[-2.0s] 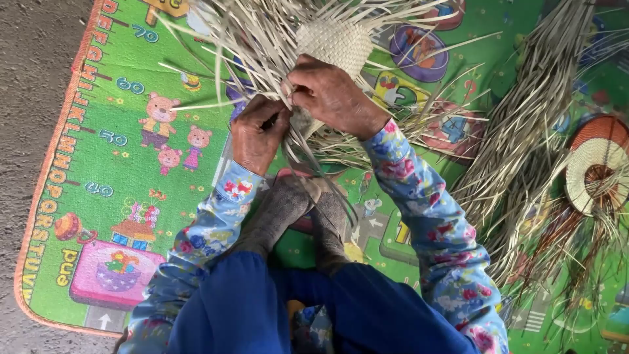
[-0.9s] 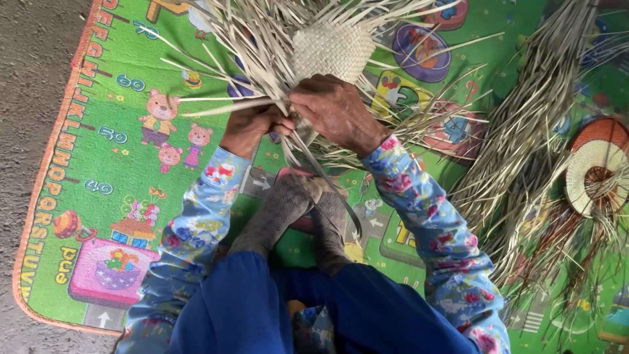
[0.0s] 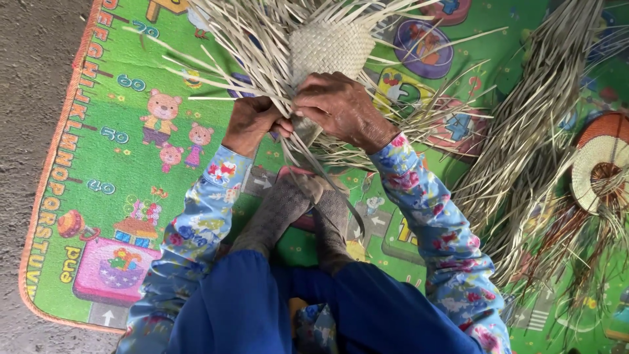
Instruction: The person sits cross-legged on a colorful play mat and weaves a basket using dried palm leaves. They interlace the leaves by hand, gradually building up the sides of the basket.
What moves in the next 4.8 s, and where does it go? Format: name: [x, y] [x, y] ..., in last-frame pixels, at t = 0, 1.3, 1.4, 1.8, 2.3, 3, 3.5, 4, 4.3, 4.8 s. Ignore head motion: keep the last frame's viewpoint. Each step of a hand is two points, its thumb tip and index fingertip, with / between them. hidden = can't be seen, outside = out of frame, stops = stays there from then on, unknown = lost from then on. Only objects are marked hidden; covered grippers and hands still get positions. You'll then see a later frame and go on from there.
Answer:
left hand: [285, 106]/[290, 114] [292, 90]/[287, 101] [289, 99]/[288, 101] [287, 101]/[261, 118] [291, 104]/[288, 97] [284, 95]/[261, 77] [254, 107]/[260, 104] [282, 94]/[281, 102] [285, 102]/[283, 107] [289, 109]/[287, 112]
right hand: [295, 105]/[296, 110] [281, 134]/[292, 96] [271, 137]/[282, 99] [391, 33]/[426, 7] [317, 88]/[311, 76] [256, 130]/[245, 128] [320, 119]/[330, 126] [316, 129]/[321, 130] [314, 131]/[321, 131] [305, 109]/[281, 104]

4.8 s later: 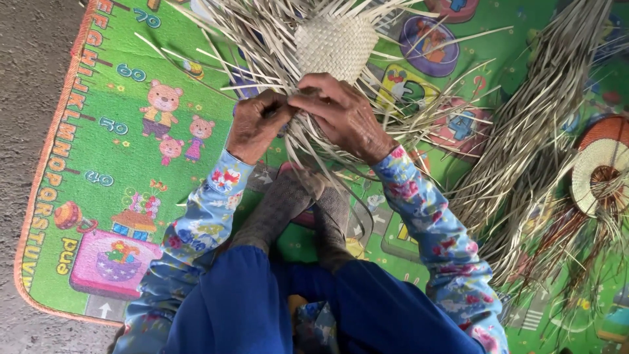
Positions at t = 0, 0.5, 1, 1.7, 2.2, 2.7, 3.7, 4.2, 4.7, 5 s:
left hand: [294, 105]/[292, 108] [291, 107]/[287, 115] [292, 108]/[297, 109] [292, 104]/[300, 116] [259, 107]/[293, 109] [291, 102]/[289, 105] [290, 101]/[287, 107] [301, 104]/[289, 115] [285, 98]/[284, 107] [298, 105]/[295, 98]
right hand: [311, 105]/[287, 99] [374, 19]/[371, 28] [294, 95]/[312, 93] [300, 85]/[312, 93] [292, 91]/[292, 95] [290, 91]/[298, 91] [295, 92]/[289, 81] [288, 76]/[293, 79] [271, 144]/[286, 104] [281, 130]/[280, 116]

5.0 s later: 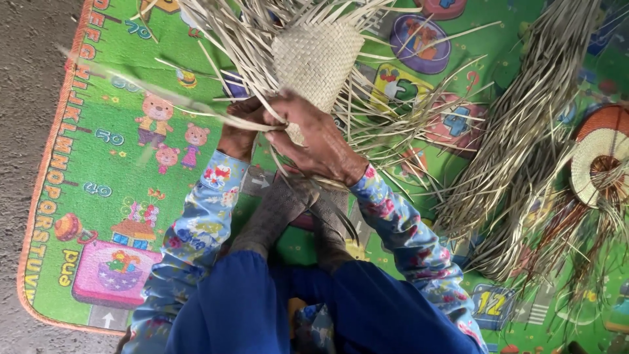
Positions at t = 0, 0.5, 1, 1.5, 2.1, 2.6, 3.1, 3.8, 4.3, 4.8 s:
left hand: [289, 108]/[285, 101] [278, 98]/[270, 116] [279, 101]/[279, 91] [278, 94]/[253, 63] [271, 98]/[242, 60] [277, 151]/[269, 145] [268, 110]/[276, 113] [275, 106]/[279, 102] [268, 108]/[279, 110] [271, 109]/[282, 110]
right hand: [270, 133]/[268, 120] [425, 45]/[484, 9] [286, 103]/[276, 86] [278, 92]/[283, 87] [230, 131]/[219, 130] [306, 93]/[317, 101] [305, 117]/[311, 111] outside [275, 94]/[270, 96] [270, 94]/[278, 98]

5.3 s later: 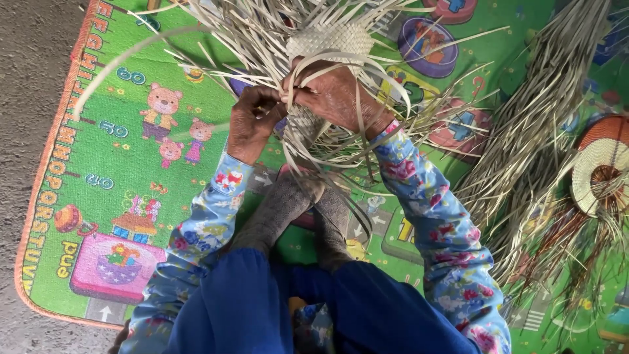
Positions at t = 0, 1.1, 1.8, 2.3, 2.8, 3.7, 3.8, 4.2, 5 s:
left hand: [288, 108]/[280, 98] [284, 105]/[289, 105] [272, 105]/[279, 113] [279, 102]/[285, 111] [293, 106]/[295, 108] [269, 102]/[280, 105] [270, 98]/[279, 104] [282, 88]/[280, 101] [284, 95]/[269, 109]
right hand: [288, 88]/[283, 92] [283, 88]/[275, 82] [285, 103]/[286, 104] [291, 87]/[290, 85] [279, 94]/[285, 89] [293, 100]/[295, 98] [296, 107]/[296, 103] [267, 135]/[280, 112] [401, 27]/outside

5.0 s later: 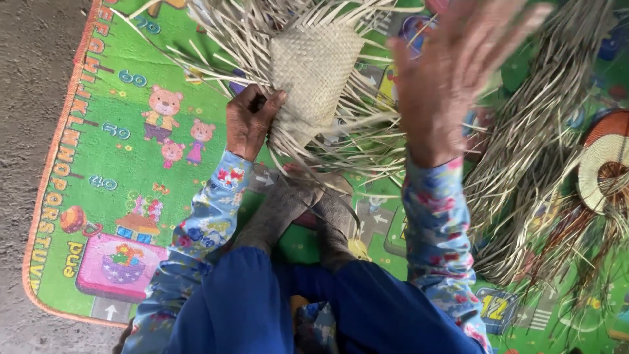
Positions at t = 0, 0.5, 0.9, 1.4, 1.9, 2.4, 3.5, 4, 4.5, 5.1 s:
partly woven palm-leaf basket: [310, 76] [308, 73] [302, 70] [311, 71] [332, 72] [322, 66] [320, 61] [326, 60] [325, 64] [315, 58]
left hand: [282, 95]/[267, 109] [239, 67]/[242, 76] [222, 85]/[240, 113] [277, 90]/[268, 86] [293, 105]/[297, 119] [287, 97]/[284, 106] [287, 91]/[285, 81] [282, 90]/[293, 87] [285, 76]/[276, 97] [257, 143]/[252, 142]
right hand: [398, 26]/outside [278, 132]/[292, 134] [280, 131]/[293, 136] [290, 132]/[298, 136] [299, 149]/[305, 152] [320, 118]/[312, 111] [286, 89]/[286, 77] [278, 91]/[282, 91] [191, 261]/[170, 242] [277, 84]/[275, 78]

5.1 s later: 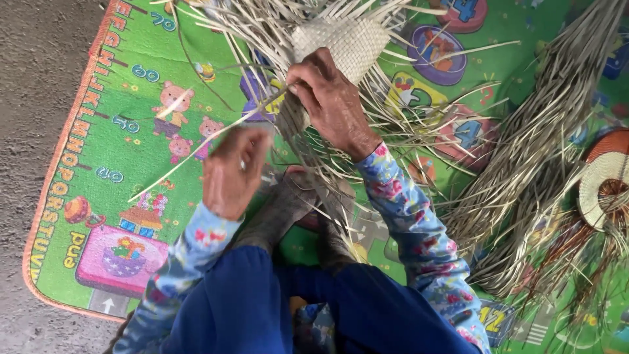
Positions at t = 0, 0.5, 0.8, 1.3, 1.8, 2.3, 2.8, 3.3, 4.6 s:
partly woven palm-leaf basket: [332, 63] [331, 66] [329, 65] [333, 64] [332, 66] [328, 66] [330, 66] [325, 66] [331, 77]
left hand: [271, 143]/[265, 142] [287, 95]/[288, 94] [282, 101]/[286, 97] [287, 100]/[292, 100] [290, 101]/[292, 99] [284, 98]/[290, 99] [284, 99]/[290, 98] [279, 93]/[283, 98] [296, 113]/[296, 116]
right hand: [294, 86]/[292, 81] [311, 88]/[310, 83] [306, 99]/[295, 82] [293, 85]/[289, 86] [296, 82]/[287, 84] [297, 104]/[285, 105] [285, 84]/[288, 81] [299, 118]/[294, 110] [280, 29]/[275, 25]

